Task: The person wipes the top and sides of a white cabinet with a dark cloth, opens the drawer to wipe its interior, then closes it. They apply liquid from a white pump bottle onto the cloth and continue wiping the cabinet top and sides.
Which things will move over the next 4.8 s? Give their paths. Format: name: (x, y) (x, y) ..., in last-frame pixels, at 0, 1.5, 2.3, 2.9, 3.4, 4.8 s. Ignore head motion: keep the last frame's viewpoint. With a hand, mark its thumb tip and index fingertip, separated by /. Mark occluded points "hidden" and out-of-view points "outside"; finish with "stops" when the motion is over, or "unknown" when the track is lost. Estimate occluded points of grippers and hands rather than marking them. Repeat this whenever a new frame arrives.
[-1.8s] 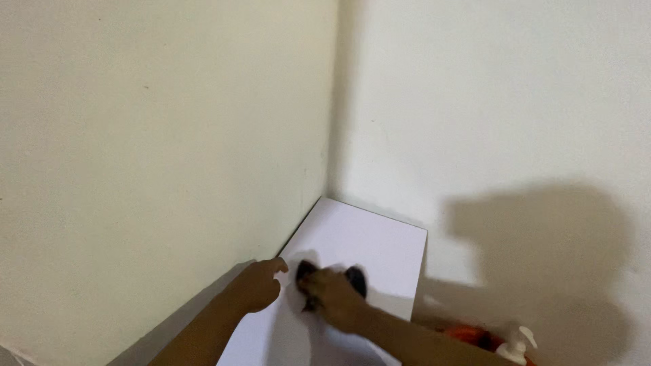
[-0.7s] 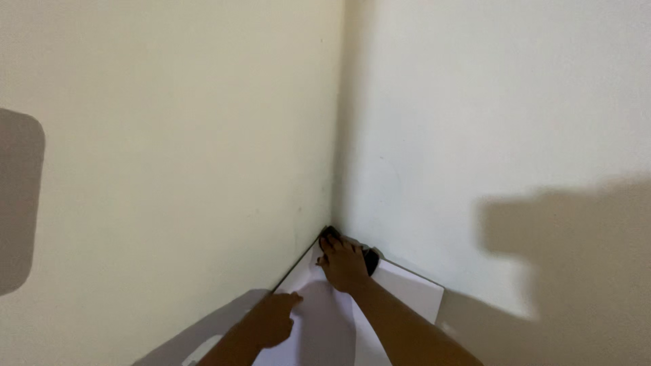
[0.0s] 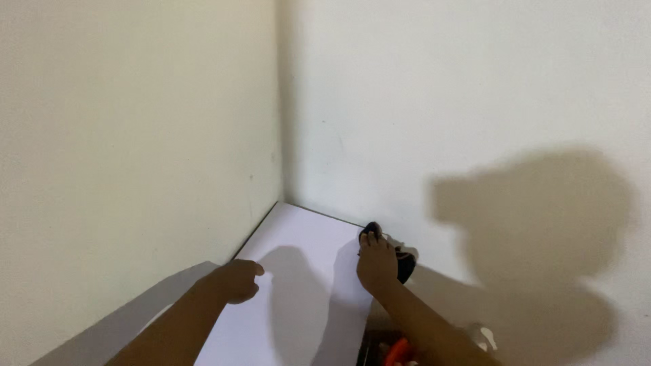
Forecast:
dark cloth: (390, 255) (401, 260) (353, 207) (361, 288) (339, 290) (251, 360)
left hand: (253, 286)/(260, 271) (250, 280)/(247, 282) (239, 296)/(254, 279) (235, 289)/(242, 284) (226, 297)/(239, 287) (197, 352)/(217, 325)
right hand: (363, 254)/(367, 234) (386, 264)/(378, 243) (335, 217)/(323, 204) (365, 308)/(339, 304) (334, 311)/(301, 304) (260, 316)/(244, 320)

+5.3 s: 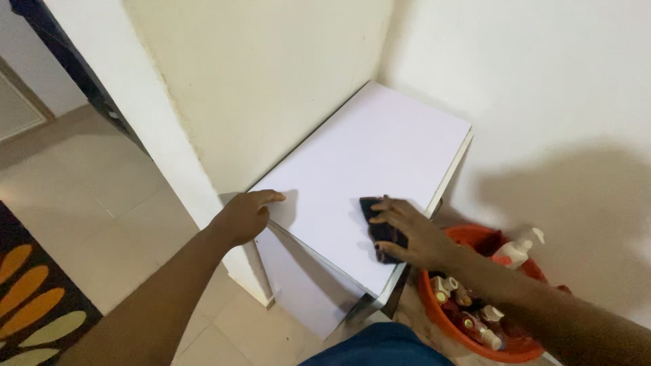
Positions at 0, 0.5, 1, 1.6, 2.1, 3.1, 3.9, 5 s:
dark cloth: (382, 229) (300, 227) (271, 225) (285, 232) (342, 268) (337, 268) (351, 282) (323, 253)
left hand: (259, 213)/(280, 201) (256, 202)/(270, 189) (239, 208)/(258, 195) (251, 230)/(276, 207) (252, 230)/(277, 207) (251, 234)/(274, 213) (248, 231)/(271, 212) (251, 232)/(283, 214)
right hand: (378, 245)/(375, 222) (298, 239)/(293, 215) (272, 233)/(257, 224) (307, 240)/(300, 244) (372, 277)/(360, 282) (364, 276)/(350, 283) (378, 285)/(364, 294) (343, 268)/(332, 267)

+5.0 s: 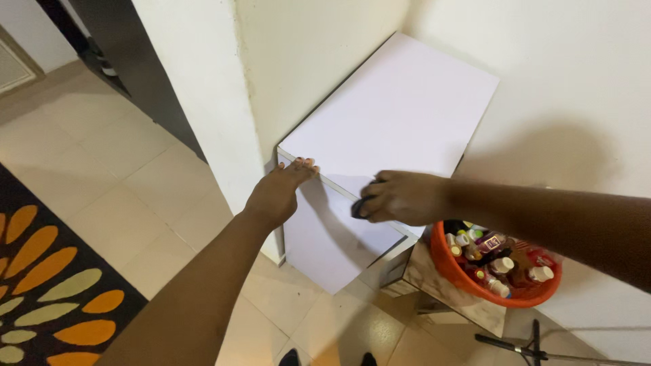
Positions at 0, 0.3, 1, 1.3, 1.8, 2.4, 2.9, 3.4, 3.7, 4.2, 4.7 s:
dark cloth: (362, 206) (339, 190) (391, 230) (333, 194) (354, 169) (441, 254) (419, 235) (423, 220) (424, 223) (438, 192) (442, 181)
white cabinet drawer: (471, 163) (471, 163) (471, 163) (471, 163) (471, 163) (471, 163) (469, 167) (479, 166) (483, 167) stops
left hand: (285, 185)/(316, 169) (285, 185)/(316, 170) (280, 182)/(309, 168) (276, 186)/(306, 164) (285, 186)/(310, 169) (404, 247)/(427, 199) (403, 254)/(428, 194) (409, 245)/(420, 203) (409, 256)/(434, 187) (418, 230)/(424, 180) (417, 237)/(428, 176)
right hand: (384, 220)/(370, 220) (358, 206)/(353, 206) (414, 243)/(400, 243) (349, 205)/(340, 209) (345, 169)/(326, 163) (432, 241)/(426, 226) (432, 251)/(414, 242) (440, 240)/(421, 231) (438, 236)/(419, 231) (451, 212)/(431, 204) (456, 200)/(436, 194)

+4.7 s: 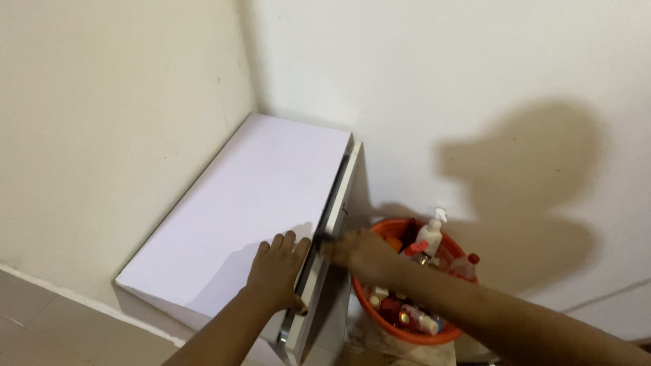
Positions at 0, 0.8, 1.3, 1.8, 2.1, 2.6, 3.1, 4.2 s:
dark cloth: (323, 241) (324, 242) (329, 252) (326, 252) (345, 208) (354, 191) (358, 187) (356, 183)
white cabinet drawer: (332, 232) (325, 231) (320, 238) (323, 236) (327, 235) (338, 241) (342, 236) (343, 224)
left hand: (303, 315)/(303, 244) (301, 320)/(311, 231) (311, 297)/(310, 223) (316, 276)/(307, 219) (322, 265)/(305, 217) (328, 256)/(308, 211) stops
right hand: (341, 258)/(323, 255) (347, 255)/(323, 256) (357, 276)/(329, 267) (348, 270)/(323, 262) (358, 233)/(339, 221) (372, 207)/(347, 204) (374, 202)/(353, 198) (367, 196)/(349, 192)

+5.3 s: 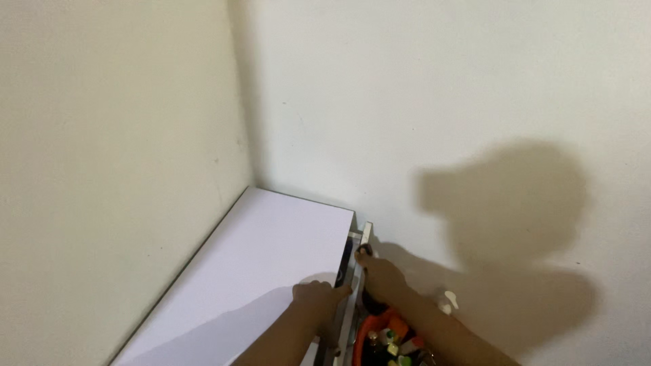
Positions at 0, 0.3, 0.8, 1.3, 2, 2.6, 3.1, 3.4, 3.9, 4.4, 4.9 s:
dark cloth: (369, 278) (363, 274) (359, 266) (366, 264) (369, 266) (381, 257) (385, 247) (366, 244) (384, 247) (394, 229) (389, 233)
white cabinet drawer: (349, 302) (345, 294) (342, 290) (343, 289) (343, 294) (351, 293) (356, 292) (354, 292) (354, 294) (346, 299) (340, 325)
left hand: (335, 354)/(348, 290) (330, 350)/(343, 290) (328, 343)/(340, 293) (332, 333)/(340, 292) (328, 353)/(342, 291) (346, 328)/(352, 306) (349, 324)/(350, 326) (349, 325)/(346, 324) (354, 333)/(347, 321) (364, 347)/(348, 326) (325, 326)/(314, 307)
right hand: (367, 271)/(357, 254) (357, 265)/(352, 260) (360, 264)/(350, 251) (369, 257)/(351, 242) (367, 257)/(352, 241) (371, 236)/(364, 228) (359, 256)/(364, 251) (340, 247)/(345, 242) (359, 250)/(363, 247) (376, 249)/(374, 244) (368, 256)/(370, 253)

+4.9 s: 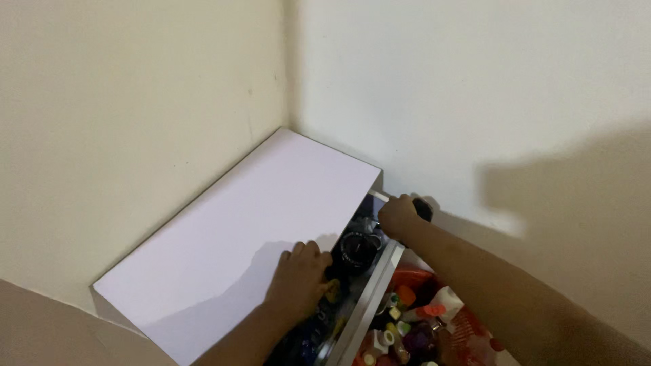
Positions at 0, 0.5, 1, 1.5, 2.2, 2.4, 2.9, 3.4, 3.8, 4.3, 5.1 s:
dark cloth: (419, 210) (416, 228) (385, 299) (415, 219) (340, 365) outside (316, 365) (365, 287) (311, 359) (313, 357) (304, 341)
left hand: (332, 290)/(324, 269) (315, 268)/(312, 238) (317, 271)/(312, 244) (314, 277)/(311, 246) (297, 306)/(303, 257) (288, 330)/(298, 272) outside/(295, 280) outside/(285, 286) outside/(283, 283) outside/(286, 285) outside/(284, 285)
right hand: (391, 230)/(394, 228) (394, 232)/(398, 231) (377, 287)/(374, 283) (391, 233)/(387, 231) outside/(316, 361) outside outside (351, 286)/(347, 284) outside/(315, 364) outside/(316, 359) outside/(316, 349)

